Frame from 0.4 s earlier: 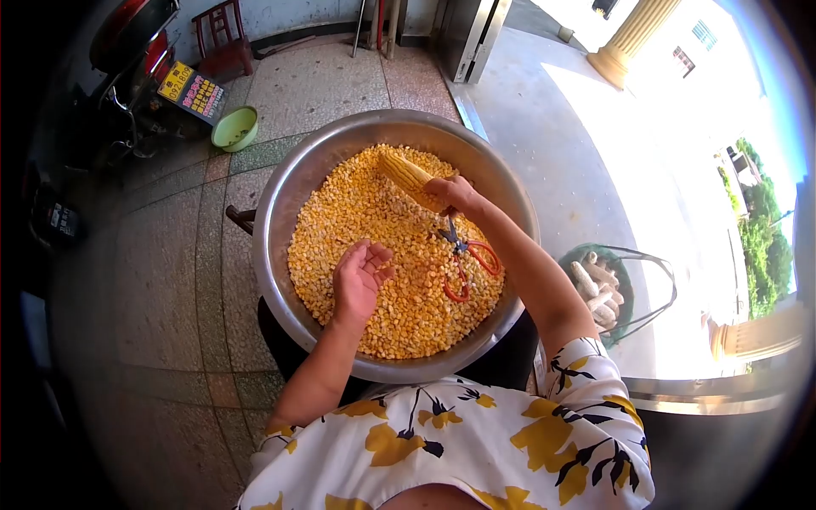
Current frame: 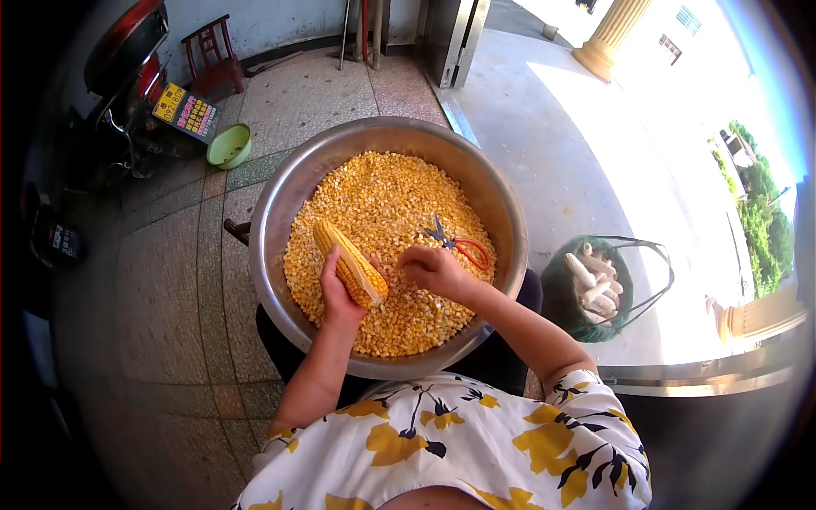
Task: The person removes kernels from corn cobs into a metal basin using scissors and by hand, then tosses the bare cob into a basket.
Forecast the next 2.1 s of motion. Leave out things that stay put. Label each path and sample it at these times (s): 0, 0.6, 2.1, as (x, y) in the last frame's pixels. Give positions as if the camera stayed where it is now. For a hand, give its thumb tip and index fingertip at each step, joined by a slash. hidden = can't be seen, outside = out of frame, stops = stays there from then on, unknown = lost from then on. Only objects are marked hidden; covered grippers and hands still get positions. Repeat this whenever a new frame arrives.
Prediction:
yellow corn cob: (349, 263) (348, 259) (337, 248)
red-handled scissors: (456, 246) (463, 250) (410, 317)
left hand: (334, 247)/(357, 248) (338, 249)/(356, 243) (325, 232)/(341, 232)
right hand: (404, 273)/(400, 272) (456, 269)/(468, 237) (420, 320)/(410, 293)

